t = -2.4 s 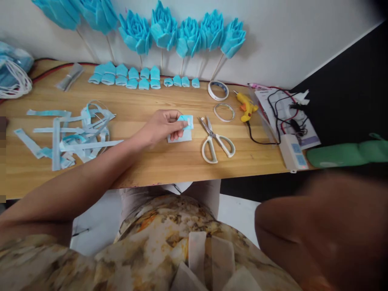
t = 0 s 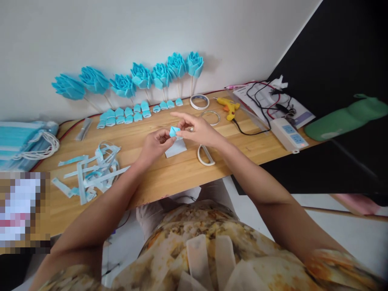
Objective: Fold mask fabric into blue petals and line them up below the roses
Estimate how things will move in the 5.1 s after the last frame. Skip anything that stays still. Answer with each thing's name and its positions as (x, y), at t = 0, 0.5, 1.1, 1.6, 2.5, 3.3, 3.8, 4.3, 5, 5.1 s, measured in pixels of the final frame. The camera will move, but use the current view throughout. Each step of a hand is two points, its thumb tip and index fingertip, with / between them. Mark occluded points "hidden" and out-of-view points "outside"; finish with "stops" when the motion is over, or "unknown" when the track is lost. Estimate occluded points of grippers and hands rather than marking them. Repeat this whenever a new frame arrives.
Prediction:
blue mask-fabric petal: (175, 132) (170, 129) (170, 130) (170, 129) (203, 171) (201, 171) (203, 170) (203, 168) (184, 141) (185, 141)
left hand: (177, 138)/(172, 140) (172, 133)/(169, 138) (172, 133)/(169, 138) (171, 133)/(169, 138) (201, 172)/(203, 173) (198, 170)/(200, 173) (199, 170)/(201, 172) (198, 170)/(199, 175) (186, 143)/(184, 150) (187, 144)/(184, 151)
right hand: (178, 132)/(169, 115) (188, 121)/(180, 111) (195, 125)/(196, 132) (193, 128)/(192, 129) (204, 126)/(197, 123) (194, 126)/(191, 130) (192, 130)/(190, 132) (192, 123)/(190, 125) (196, 137)/(190, 139) (195, 137)/(190, 139)

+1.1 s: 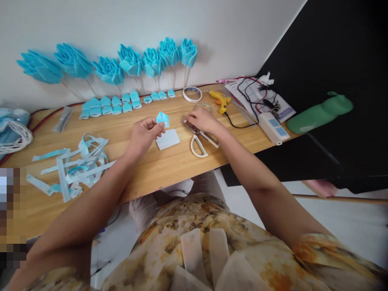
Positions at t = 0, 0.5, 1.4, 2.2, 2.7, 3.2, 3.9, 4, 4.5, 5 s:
blue mask-fabric petal: (162, 120) (163, 120) (197, 162) (195, 162) (196, 161) (197, 159) (178, 131) (178, 132) stops
left hand: (165, 123)/(162, 129) (163, 124)/(162, 129) (194, 163)/(196, 165) (191, 161)/(193, 164) (192, 161)/(195, 163) (191, 161)/(193, 167) (180, 134)/(178, 141) stops
right hand: (188, 117)/(188, 124) (185, 120)/(184, 121) (197, 118)/(189, 115) (187, 118)/(183, 123) (184, 122)/(182, 125) (185, 115)/(183, 117) (189, 127)/(184, 131) (188, 127)/(184, 130) (187, 130)/(184, 136) (185, 130)/(181, 134)

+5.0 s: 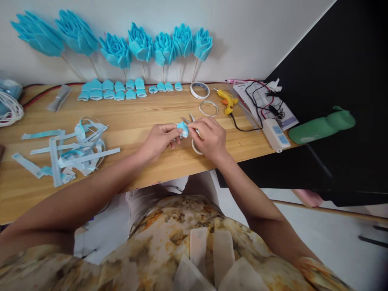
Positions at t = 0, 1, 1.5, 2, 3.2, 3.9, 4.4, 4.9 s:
blue mask-fabric petal: (182, 129) (183, 125) (181, 126) (188, 120) (152, 94) (152, 92) (154, 93) (156, 94)
left hand: (185, 130)/(183, 136) (186, 128)/(180, 133) (186, 132)/(177, 136) (186, 121)/(181, 120) (147, 98)/(146, 98) (147, 95)/(146, 96) (150, 94)/(149, 94) (152, 97)/(150, 97)
right hand: (191, 126)/(186, 130) (185, 126)/(181, 114) (187, 122)/(182, 116) (191, 117)/(188, 108) (215, 139)/(208, 137) stops

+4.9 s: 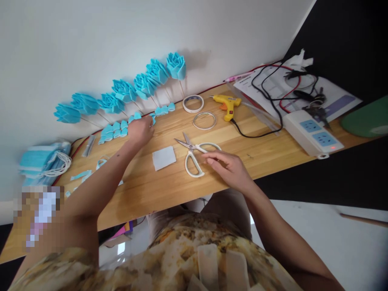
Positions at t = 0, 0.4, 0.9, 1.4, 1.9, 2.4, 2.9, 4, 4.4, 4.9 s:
left hand: (150, 126)/(150, 125) (150, 124)/(151, 123) (145, 125)/(146, 125) (145, 123)/(146, 122) (146, 125)/(147, 123) (149, 122)/(149, 121) (149, 122)/(149, 120) (150, 123)/(150, 117) (153, 121)/(152, 117) (143, 117)/(146, 119)

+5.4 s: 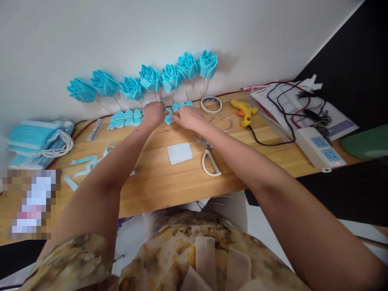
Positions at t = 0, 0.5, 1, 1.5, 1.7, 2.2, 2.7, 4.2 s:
blue mask-fabric petal: (169, 120) (170, 127) (170, 133) (170, 135) (169, 135) (170, 135) (171, 139) (176, 122)
blue mask-fabric petal: (168, 112) (154, 116) (157, 124) (156, 125) (158, 127) (161, 129) (164, 131) (175, 112)
left hand: (167, 113)/(165, 113) (154, 112)/(148, 114) (156, 119)/(151, 116) (156, 121)/(152, 120) (158, 122)/(154, 121) (165, 128)/(160, 123) (170, 132)/(164, 120) (159, 118)/(158, 117)
right hand: (172, 117)/(178, 119) (171, 125)/(168, 117) (171, 134)/(168, 117) (172, 136)/(167, 120) (171, 136)/(166, 120) (173, 136)/(168, 120) (170, 133)/(173, 134) (178, 116)/(181, 121)

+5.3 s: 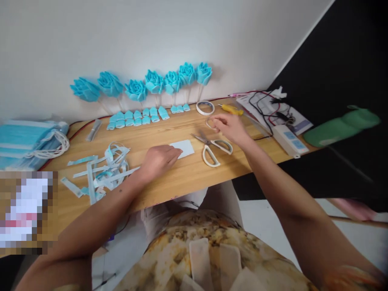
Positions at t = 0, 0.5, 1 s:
right hand: (214, 121)/(208, 121) (245, 148)/(240, 154) (207, 126)/(204, 127)

